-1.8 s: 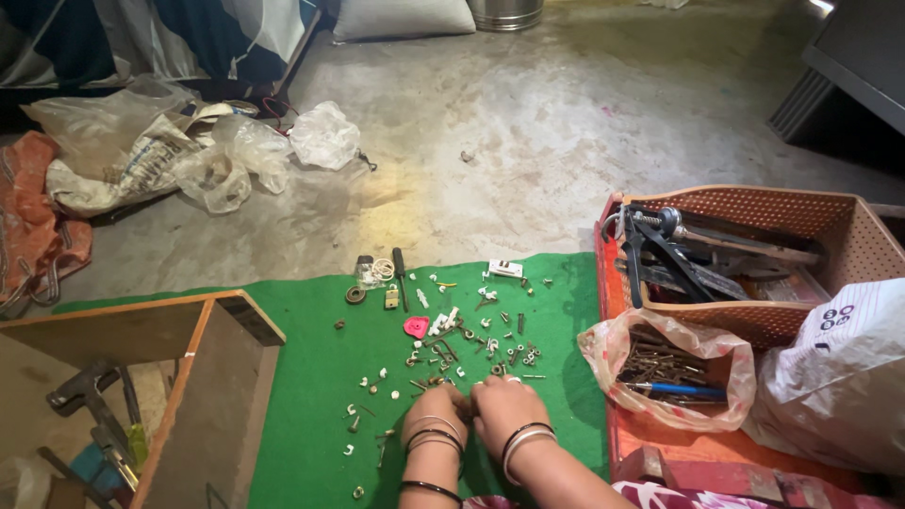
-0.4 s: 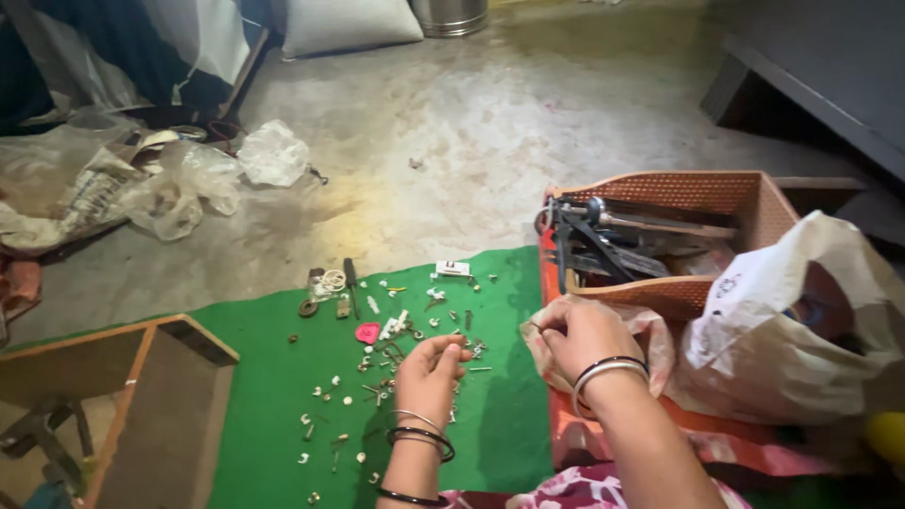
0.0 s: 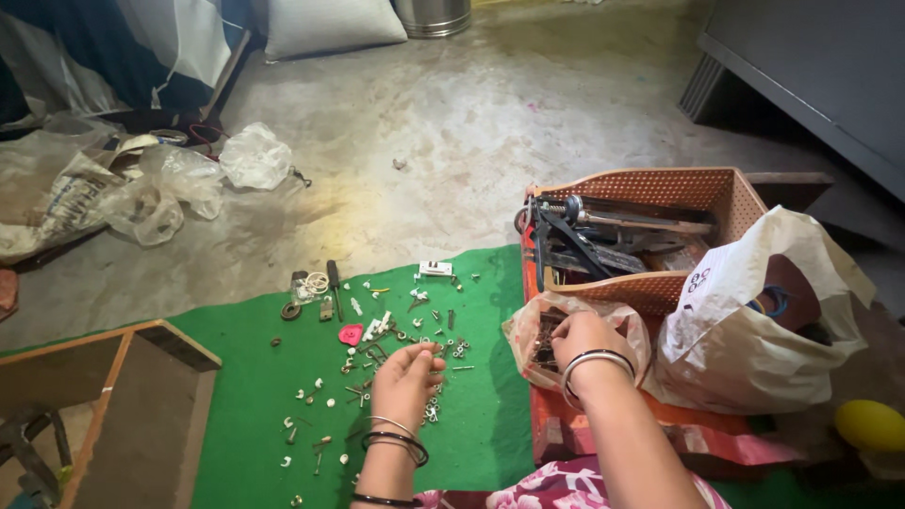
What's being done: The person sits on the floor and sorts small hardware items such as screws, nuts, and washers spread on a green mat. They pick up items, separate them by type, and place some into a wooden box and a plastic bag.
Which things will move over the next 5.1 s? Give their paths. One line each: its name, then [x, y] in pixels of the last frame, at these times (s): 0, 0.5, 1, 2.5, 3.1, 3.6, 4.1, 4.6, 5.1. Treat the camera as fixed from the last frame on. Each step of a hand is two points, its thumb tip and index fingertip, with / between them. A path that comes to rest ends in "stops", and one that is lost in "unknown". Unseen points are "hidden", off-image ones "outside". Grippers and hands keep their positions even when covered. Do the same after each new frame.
small dark screw: hidden [431, 344] [433, 350] [453, 349] hidden hidden hidden hidden hidden
left hand: [427, 352]/[435, 348] [424, 354]/[426, 344] [429, 357]/[424, 342] [431, 373]/[433, 360] [425, 385]/[425, 364] [438, 385]/[438, 363] [444, 371]/[446, 370] [437, 362]/[442, 355] [442, 356]/[451, 348]
right hand: [560, 341]/[555, 337] [446, 346]/[440, 331] [442, 349]/[439, 343] [463, 351]/[463, 343] [485, 373]/[469, 369] [470, 391]/[470, 380] [455, 380]/[458, 374] [454, 374]/[453, 369] [519, 336]/[520, 327]

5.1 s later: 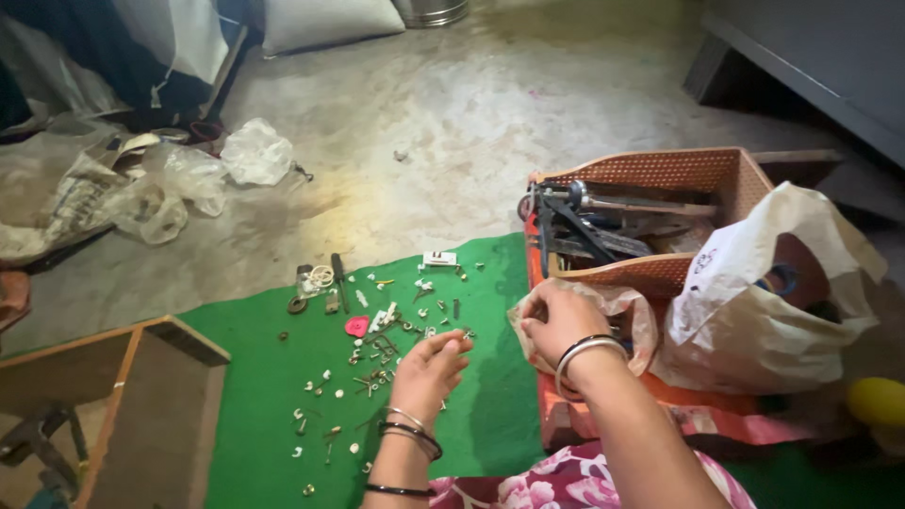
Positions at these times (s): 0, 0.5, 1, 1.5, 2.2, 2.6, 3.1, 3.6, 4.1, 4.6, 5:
thin metal nail: hidden hidden hidden hidden hidden [364, 378] [373, 375] [422, 342] [518, 329] [492, 334] [471, 338]
left hand: [451, 345]/[459, 337] [419, 362]/[426, 352] [349, 414]/[349, 395] [341, 430]/[344, 415] [344, 391]/[346, 379] [357, 382]/[358, 374] [362, 375]/[362, 372] [408, 349]/[410, 347] [512, 327]/[508, 322] [517, 338]/[515, 338] [461, 337]/[466, 343]
right hand: [528, 324]/[529, 315] [545, 325]/[543, 319] [381, 410]/[375, 402] [382, 429]/[375, 418] [368, 397]/[364, 384] [371, 373]/[362, 359] [378, 369]/[371, 359] [431, 336]/[427, 331] [526, 325]/[525, 326] [571, 304]/[575, 301] [485, 342]/[485, 335]

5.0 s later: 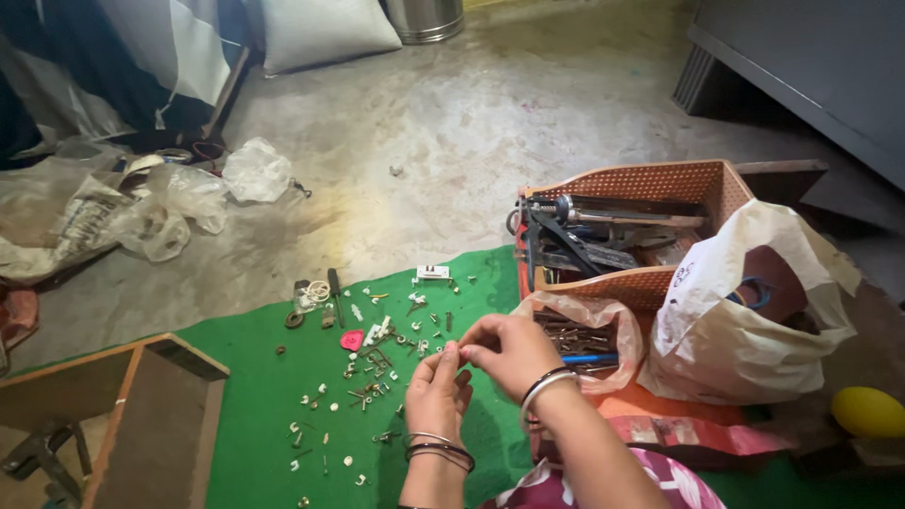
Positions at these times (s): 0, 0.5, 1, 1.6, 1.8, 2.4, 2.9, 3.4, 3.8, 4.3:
thin metal nail: [457, 349] [471, 331] [539, 323] hidden hidden hidden hidden hidden hidden hidden
small rusty nail: hidden hidden hidden hidden hidden hidden hidden [377, 367] [423, 351] [421, 355]
left hand: [448, 349]/[454, 354] [434, 338]/[453, 347] [468, 347]/[466, 335] [341, 385]/[353, 383] [321, 420]/[308, 406] [320, 447]/[304, 438] [315, 449]/[313, 446] [372, 372]/[379, 368] [414, 356]/[418, 348] [413, 359]/[411, 352]
right hand: [469, 353]/[469, 346] [482, 324]/[477, 327] [550, 326]/[548, 319] [390, 378]/[386, 373] [353, 417]/[342, 414] [323, 435]/[331, 421] [348, 416]/[354, 416] [390, 367]/[377, 358] [436, 353]/[419, 344] [433, 356]/[422, 346]

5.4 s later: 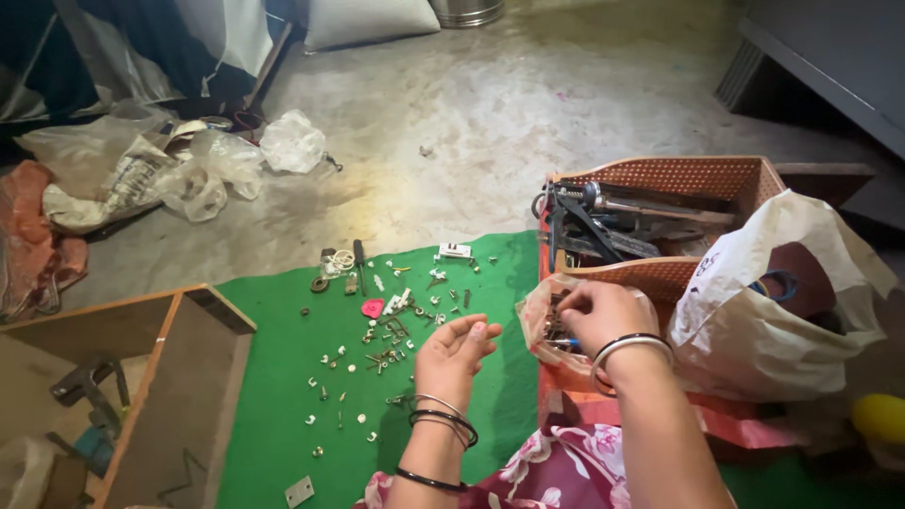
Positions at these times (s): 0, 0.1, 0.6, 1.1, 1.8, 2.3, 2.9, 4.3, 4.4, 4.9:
white plastic strip piece: [392, 304] [392, 304] [392, 304] [392, 304] [392, 304] [392, 304] [392, 304] [404, 321] [402, 321] [405, 334]
left hand: [480, 328]/[483, 321] [476, 328]/[482, 320] [469, 338]/[453, 310] [461, 329]/[452, 314] [448, 324]/[438, 311] [448, 322]/[444, 313] [403, 337]/[400, 327] [383, 385]/[380, 351] [383, 383]/[381, 348] [383, 378]/[378, 362]
right hand: [566, 314]/[564, 309] [579, 310]/[578, 304] [484, 330]/[476, 320] [481, 327]/[476, 321] [490, 312]/[486, 306] [547, 308]/[549, 304] [485, 316]/[488, 311] [435, 338]/[411, 327] [429, 339]/[404, 320] [419, 357]/[425, 341]

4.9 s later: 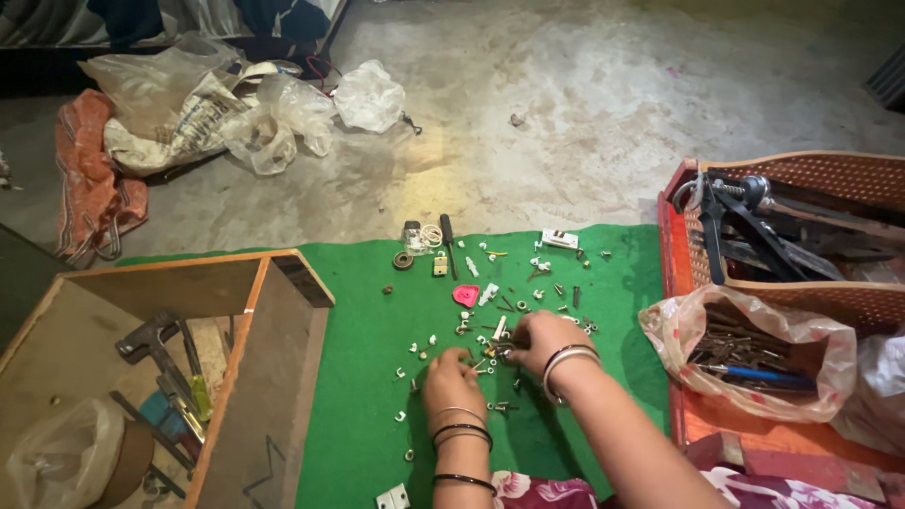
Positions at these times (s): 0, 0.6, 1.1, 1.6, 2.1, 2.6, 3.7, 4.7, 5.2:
white plastic strip piece: [499, 328] [499, 328] hidden hidden hidden [545, 324] [548, 325] [547, 324] [537, 322]
long rusty nail: hidden hidden hidden hidden hidden [570, 345] [593, 359] [702, 330] hidden
left hand: [468, 373]/[464, 355] [456, 361]/[448, 348] [474, 363]/[459, 346] [473, 364]/[465, 342] [483, 332]/[468, 322] [546, 330]/[543, 335] [571, 336]/[569, 340] [555, 336]/[552, 330] [497, 340]/[492, 330]
right hand: [515, 357]/[521, 339] [518, 319]/[523, 305] [531, 312]/[534, 307] [510, 332]/[518, 319] [495, 330]/[497, 328] [582, 346]/[573, 344] [611, 371]/[598, 358] [723, 329]/[724, 329] [695, 321]/[689, 312]

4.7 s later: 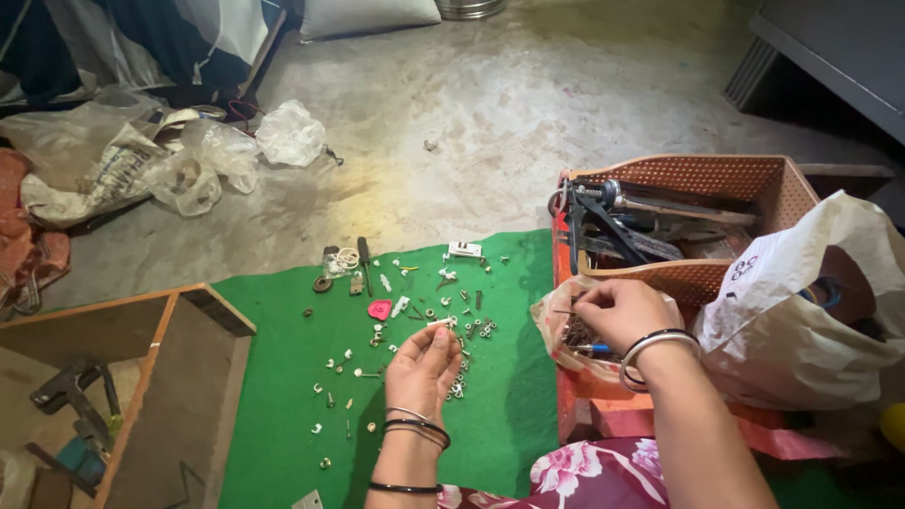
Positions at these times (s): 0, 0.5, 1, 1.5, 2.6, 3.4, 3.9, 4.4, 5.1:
thin rusty nail: hidden hidden hidden hidden hidden [429, 338] [531, 322] [579, 298] [579, 296]
left hand: [442, 332]/[443, 328] [401, 344]/[399, 335] [384, 380]/[378, 362] [381, 393]/[379, 371] [422, 395]/[416, 391] [429, 351]/[419, 342] [509, 333]/[497, 316] [458, 329]/[457, 316] [453, 331]/[453, 318]
right hand: [575, 308]/[581, 308] [548, 304]/[547, 297] [420, 389]/[419, 384] [433, 386]/[428, 382] [437, 367]/[434, 361] [434, 335]/[434, 335] [534, 324]/[530, 326] [593, 307]/[598, 302] [593, 301]/[596, 296]

